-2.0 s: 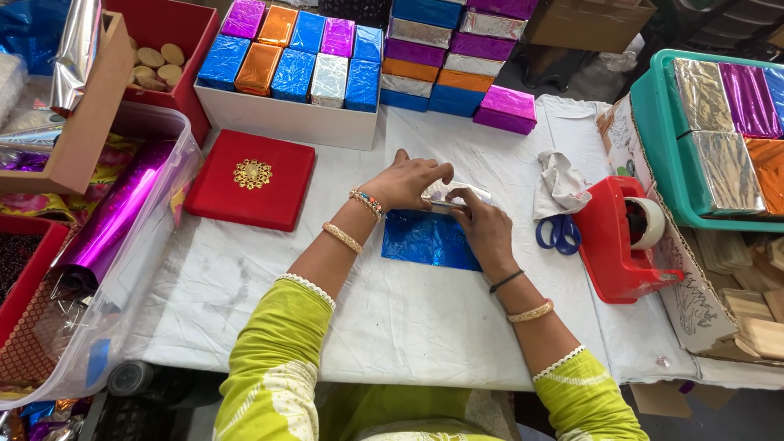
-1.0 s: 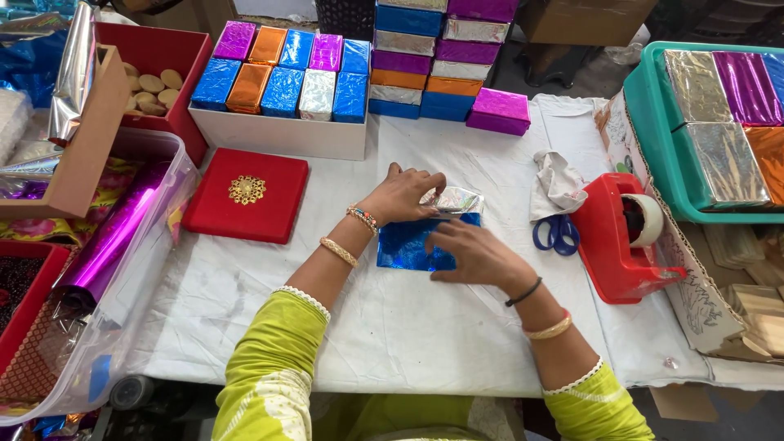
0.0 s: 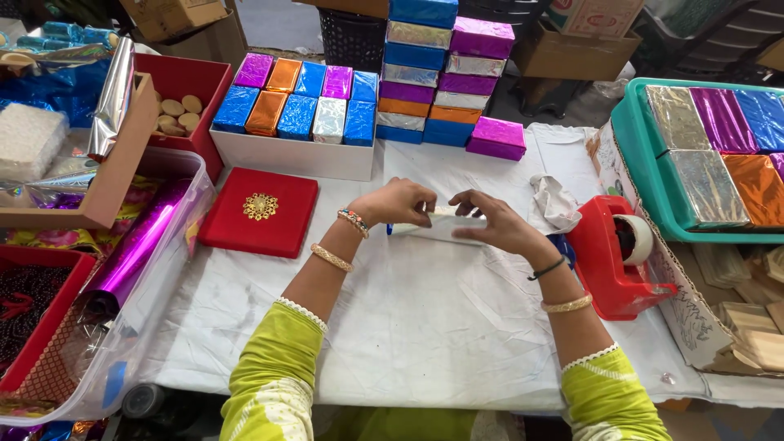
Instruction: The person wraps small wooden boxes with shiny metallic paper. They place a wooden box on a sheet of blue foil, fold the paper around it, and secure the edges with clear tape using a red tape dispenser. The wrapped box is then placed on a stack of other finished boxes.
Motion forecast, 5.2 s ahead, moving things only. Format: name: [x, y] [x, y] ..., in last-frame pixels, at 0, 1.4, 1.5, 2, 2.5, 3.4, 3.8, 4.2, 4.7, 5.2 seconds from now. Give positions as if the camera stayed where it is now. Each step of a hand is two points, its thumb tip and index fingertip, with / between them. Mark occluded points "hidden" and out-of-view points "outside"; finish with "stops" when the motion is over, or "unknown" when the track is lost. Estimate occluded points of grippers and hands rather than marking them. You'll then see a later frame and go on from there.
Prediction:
left hand: [429, 229]/[425, 217] [415, 197]/[418, 193] [415, 196]/[418, 193] [413, 197]/[418, 195] [411, 208]/[413, 195] [403, 202]/[403, 197] [402, 203]/[400, 203] [401, 205]/[404, 202] [399, 207]/[402, 205] [401, 205]/[408, 198]
right hand: [456, 227]/[453, 206] [467, 205]/[473, 208] [467, 206]/[473, 207] [473, 204]/[477, 199] [476, 204]/[467, 203] [475, 207]/[469, 203] [474, 206]/[471, 207] [472, 209]/[463, 207] [467, 209]/[460, 210] [466, 214]/[461, 209]

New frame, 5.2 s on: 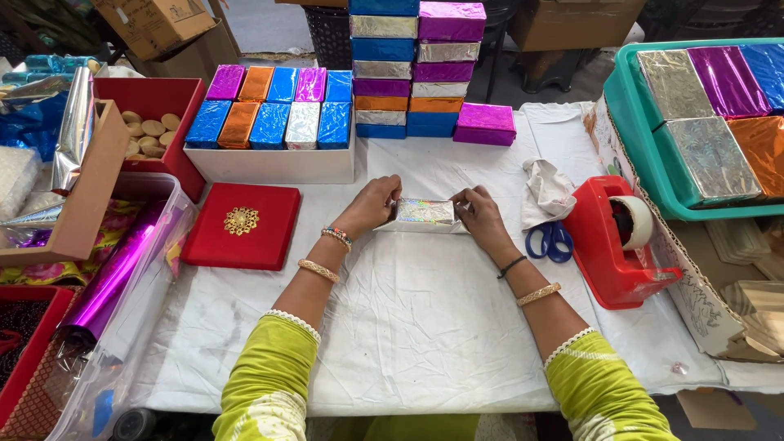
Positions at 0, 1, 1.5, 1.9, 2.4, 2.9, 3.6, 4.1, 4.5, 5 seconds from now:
small box in silver and blue foil: [425, 216] [424, 216] [427, 217] [427, 216] [427, 216] [432, 216] [439, 217] stops
left hand: [388, 204]/[394, 197] [391, 186]/[400, 186] [414, 198]/[417, 192] [413, 200]/[408, 195] [403, 197]/[408, 193] [410, 211]/[408, 207] [421, 216]/[420, 202] [423, 216]/[437, 197] [422, 217]/[435, 201] [420, 223]/[430, 202]
right hand: [457, 208]/[452, 203] [452, 212]/[441, 204] [453, 213]/[440, 203] [454, 213]/[440, 203] [451, 213]/[440, 204] [452, 213]/[440, 203] [455, 206]/[444, 201] [458, 209]/[445, 201] [469, 200]/[462, 184] [658, 247]/[657, 242]

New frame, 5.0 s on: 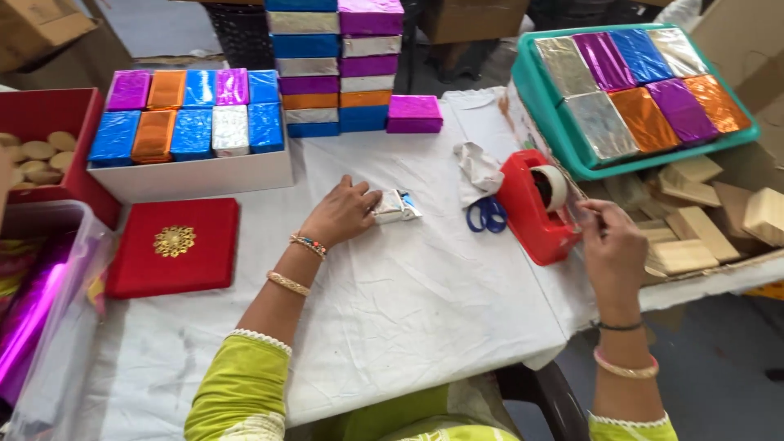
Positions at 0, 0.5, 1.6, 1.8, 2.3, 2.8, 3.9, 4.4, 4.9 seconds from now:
strip of clear tape: hidden hidden [573, 218] [570, 218] [571, 220] [573, 220] [579, 249] [579, 247] [536, 258]
right hand: [580, 208]/[579, 204] [572, 222]/[579, 223] [584, 216]/[592, 218] [584, 221]/[593, 208] [587, 224]/[591, 213] [582, 234]/[588, 226] [584, 248]/[591, 250] [583, 247]/[588, 254] [522, 252]/[534, 247]

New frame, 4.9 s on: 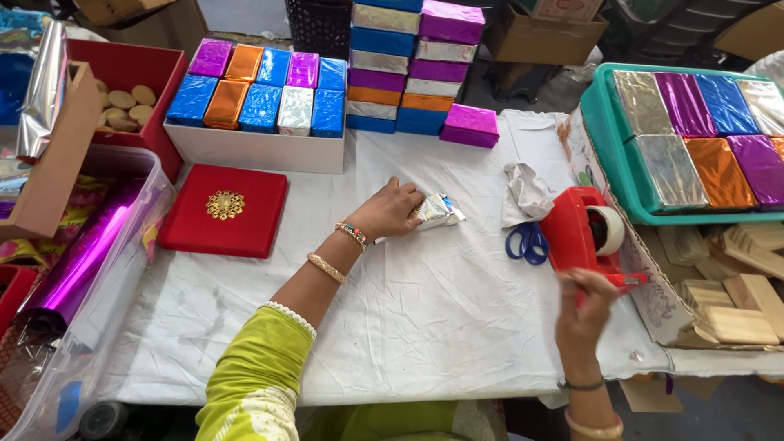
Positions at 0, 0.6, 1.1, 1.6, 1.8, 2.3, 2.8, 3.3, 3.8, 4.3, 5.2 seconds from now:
strip of clear tape: [579, 289] [430, 198] [429, 195] [437, 198] [449, 193] [434, 200] [435, 199] [440, 197] [432, 200] hidden hidden
left hand: [419, 221]/[420, 202] [424, 220]/[418, 212] [423, 222]/[424, 197] [421, 226]/[418, 211] [422, 226]/[417, 212] [422, 224]/[418, 212] [420, 226]/[417, 212] [421, 225]/[418, 211] [420, 226]/[417, 209] [416, 219]/[412, 195] [407, 201]/[407, 198]
right hand: [566, 280]/[579, 277] [432, 202]/[430, 188] [430, 199]/[431, 183] [440, 195]/[441, 191] [449, 186]/[450, 185] [433, 191]/[433, 189] [431, 194]/[431, 184] [442, 190]/[438, 189] [435, 196]/[431, 193] [430, 200]/[428, 184] [439, 225]/[425, 189]

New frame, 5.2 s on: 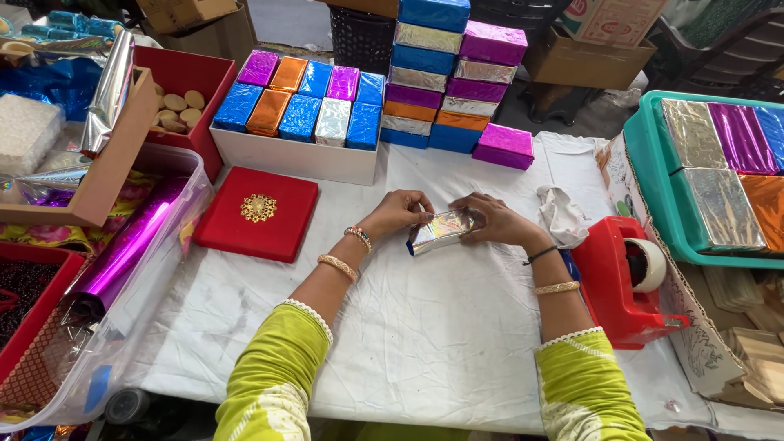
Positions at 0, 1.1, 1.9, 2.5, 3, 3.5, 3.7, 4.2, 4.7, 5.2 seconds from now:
strip of clear tape: hidden hidden hidden [653, 297] [654, 292] [657, 297] [660, 299] [662, 305] [659, 326] [632, 340]
right hand: [462, 245]/[450, 208] [600, 246]/[605, 230] [665, 307]/[675, 312] [664, 304]/[674, 308] [666, 297]/[679, 302] [674, 307]/[685, 295] [674, 312]/[686, 299] [663, 321]/[675, 308] [666, 332]/[671, 334] [636, 324]/[649, 332]

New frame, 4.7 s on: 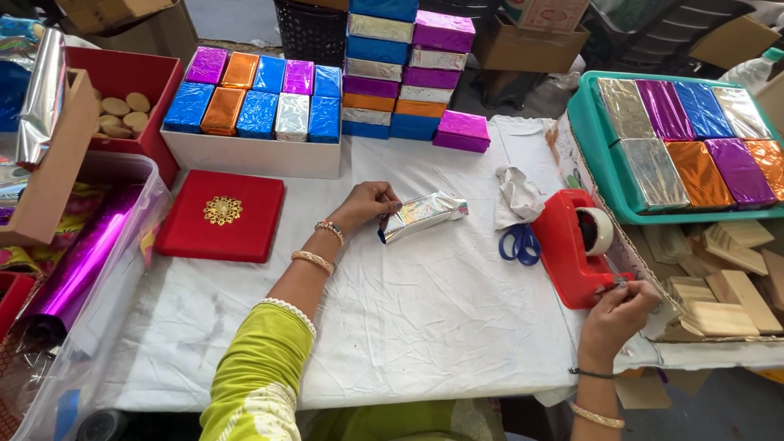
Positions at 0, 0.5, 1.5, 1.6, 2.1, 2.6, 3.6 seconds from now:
small box in silver and blue foil: [423, 216] [422, 216] [411, 221] [411, 221] [417, 217] [424, 217] [427, 159]
strip of clear tape: [617, 283] [596, 297] [401, 199] [402, 199] [406, 203] hidden hidden
left hand: [400, 205]/[395, 205] [399, 205]/[396, 204] [404, 208]/[398, 204] [403, 208]/[399, 203] [404, 208]/[400, 202] [404, 206]/[405, 203] [429, 201]/[404, 147]
right hand: [624, 287]/[628, 288] [598, 283]/[610, 289] [402, 205]/[399, 193] [405, 205]/[401, 193] [410, 203]/[409, 197] [463, 174]/[464, 183] [430, 175]/[432, 159]

